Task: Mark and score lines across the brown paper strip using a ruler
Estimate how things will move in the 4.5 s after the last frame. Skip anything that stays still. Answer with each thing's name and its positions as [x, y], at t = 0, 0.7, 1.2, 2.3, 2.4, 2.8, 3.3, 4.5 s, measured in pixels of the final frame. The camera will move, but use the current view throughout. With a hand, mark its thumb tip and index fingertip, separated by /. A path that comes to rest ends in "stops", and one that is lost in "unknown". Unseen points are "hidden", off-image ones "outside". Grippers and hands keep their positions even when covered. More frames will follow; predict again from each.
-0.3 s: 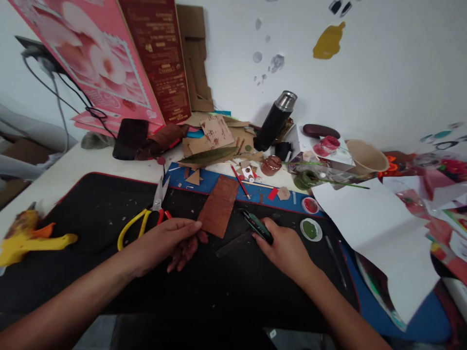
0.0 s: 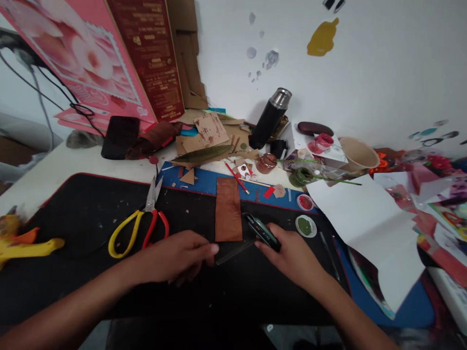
clear plastic ruler: [234, 253] [224, 225] stops
green and black utility knife: [262, 231] [250, 214] [253, 218] [249, 220] stops
left hand: [221, 244]/[210, 265] [214, 229]/[220, 227] [218, 235]/[224, 223] [213, 243]/[230, 231] stops
right hand: [260, 242]/[265, 245] [246, 225]/[251, 225] [250, 227]/[251, 220] stops

